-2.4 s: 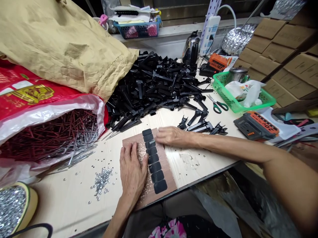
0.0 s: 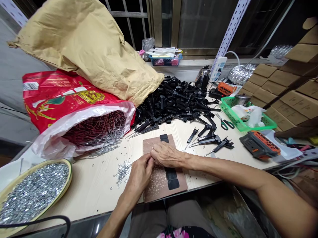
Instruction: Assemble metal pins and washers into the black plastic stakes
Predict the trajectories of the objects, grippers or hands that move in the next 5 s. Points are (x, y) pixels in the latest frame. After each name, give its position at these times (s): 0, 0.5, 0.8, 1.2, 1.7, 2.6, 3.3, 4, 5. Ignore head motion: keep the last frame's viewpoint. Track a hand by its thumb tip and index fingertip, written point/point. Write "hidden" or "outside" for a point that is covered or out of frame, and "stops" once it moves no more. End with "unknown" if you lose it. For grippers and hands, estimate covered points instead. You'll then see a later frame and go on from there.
black plastic stake with metal pin: (131, 191) (127, 197) (123, 199) (117, 202) (133, 191) (155, 162) (162, 160) (162, 158) (160, 156)
left hand: (154, 159)/(156, 164) (146, 159)/(148, 160) (147, 157)/(146, 163) (148, 163)/(151, 165) (143, 155)/(143, 155) (117, 164)/(121, 158) (96, 167)/(96, 168) (140, 156)/(140, 157) (147, 155)/(145, 152)
right hand: (156, 153)/(157, 156) (156, 149)/(149, 149) (149, 157)/(145, 157) (149, 158)/(151, 160) (152, 153)/(150, 155) (152, 162)/(152, 165) (156, 160)/(153, 162) (157, 159)/(154, 160) (160, 157)/(156, 156)

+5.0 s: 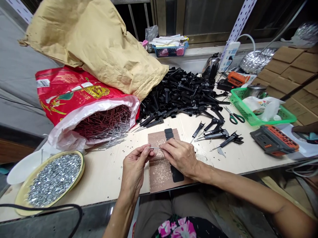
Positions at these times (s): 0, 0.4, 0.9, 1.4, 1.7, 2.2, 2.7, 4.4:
black plastic stake with metal pin: (164, 149) (165, 148) (167, 147) (170, 145) (178, 141) (180, 144) (180, 132) (198, 157)
left hand: (151, 148)/(149, 145) (154, 147)/(151, 144) (156, 145)/(153, 143) (158, 143)/(155, 141) (165, 141)/(166, 140) (163, 151)/(159, 140) (163, 151)/(159, 139) (164, 151)/(162, 136)
right hand: (164, 151)/(160, 149) (163, 148)/(164, 149) (162, 147)/(165, 146) (169, 146)/(167, 145) (180, 141)/(177, 141) (182, 141)/(181, 142) (185, 140)/(183, 145) (195, 158)/(192, 159)

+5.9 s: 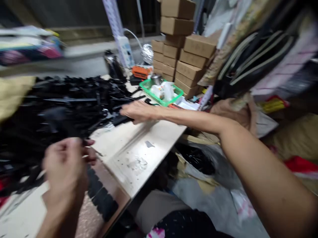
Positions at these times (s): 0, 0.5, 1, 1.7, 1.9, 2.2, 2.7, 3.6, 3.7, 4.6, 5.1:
bunch of black stakes with pins: (118, 120) (216, 135) hidden hidden hidden hidden hidden hidden hidden hidden hidden
black plastic stake with metal pin: (163, 139) (205, 140) hidden hidden hidden hidden hidden hidden hidden hidden hidden
black plastic stake: hidden hidden hidden (131, 119) (132, 122) (129, 127) (115, 162) (111, 149) (119, 146) (133, 145) (133, 145)
black plastic stake: hidden hidden hidden hidden hidden (96, 129) (102, 137) (113, 150) (120, 147) (127, 139) (127, 139)
black plastic stake with metal pin: hidden hidden hidden hidden hidden hidden hidden outside outside (1, 204) outside
right hand: (132, 120)/(127, 116) (209, 140)/(207, 134) (184, 144)/(180, 142) (126, 119)/(128, 120) (129, 122)/(130, 121) (124, 127)/(126, 126) (100, 162)/(75, 162) (108, 158)/(108, 155) (115, 153)/(115, 149) (45, 186)/(50, 186) (40, 201)/(27, 205)

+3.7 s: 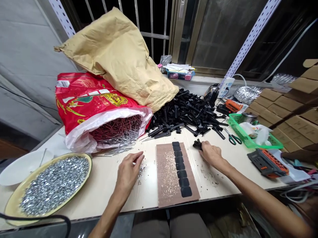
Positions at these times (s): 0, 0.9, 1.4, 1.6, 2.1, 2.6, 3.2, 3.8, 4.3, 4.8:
black plastic stake: (198, 145) (210, 151) stops
black plastic stake: (200, 146) (209, 144) stops
black plastic stake with metal pin: (155, 133) (157, 132) (177, 141) (180, 155) (187, 155) (198, 161) (198, 152) (200, 158) (202, 156) (200, 151)
left hand: (144, 156)/(144, 154) (147, 164)/(147, 164) (154, 164)/(153, 166) (162, 155)/(159, 157) (172, 154)/(168, 154) (175, 156)/(171, 154) (183, 154)/(181, 152) (186, 160)/(185, 157) (181, 157)/(180, 153) (176, 164)/(175, 158)
right hand: (201, 148)/(202, 145) (162, 136)/(160, 138) (173, 144)/(167, 141) (176, 159)/(167, 153) (180, 161)/(173, 155) (183, 160)/(178, 160) (190, 154)/(187, 154) (191, 159)/(188, 160) (194, 156)/(193, 158) (191, 155)/(192, 159)

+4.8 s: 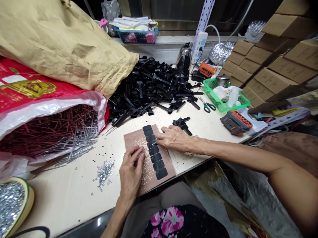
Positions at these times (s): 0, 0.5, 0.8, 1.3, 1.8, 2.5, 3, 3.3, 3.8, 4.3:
black plastic stake with metal pin: (164, 136) (159, 134) (160, 121) (162, 137) (162, 136) (167, 134) (170, 145) (168, 135) (169, 136) (192, 138)
left hand: (143, 155)/(144, 148) (141, 156)/(142, 150) (139, 156)/(141, 149) (144, 149)/(145, 142) (145, 144)/(150, 137) (145, 144)/(141, 135) (144, 144)/(143, 134) (144, 143)/(142, 133) (144, 143)/(142, 133) (115, 130)/(110, 129)
right hand: (160, 140)/(163, 143) (149, 151)/(151, 148) (149, 143)/(155, 144) (160, 139)/(158, 138) (160, 139)/(160, 140) (163, 141)/(160, 143) (167, 152)/(165, 155) (163, 144)/(160, 146) (163, 140)/(163, 142) (180, 138)/(178, 139)

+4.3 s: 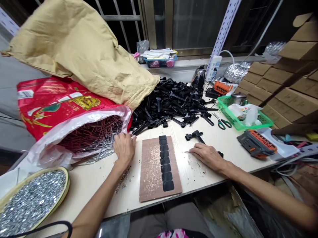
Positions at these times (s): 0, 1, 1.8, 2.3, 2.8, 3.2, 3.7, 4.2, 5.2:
black plastic stake with metal pin: (206, 153) (217, 155) stops
black plastic stake with metal pin: (138, 130) (164, 149) (161, 155) (165, 155) (169, 155) (178, 153) (180, 149) (181, 155) (182, 159)
left hand: (136, 137)/(132, 136) (140, 164)/(142, 164) (142, 158)/(140, 157) (146, 157)/(144, 155) (155, 158)/(156, 154) (159, 157)/(159, 154) (160, 156)/(163, 148) (160, 156)/(161, 147) (161, 156)/(160, 147)
right hand: (193, 152)/(191, 153) (158, 153)/(158, 153) (154, 158)/(153, 157) (159, 157)/(156, 157) (164, 155)/(162, 157) (174, 153)/(172, 153) (176, 150)/(175, 150) (177, 156)/(174, 157) (179, 157)/(175, 159)

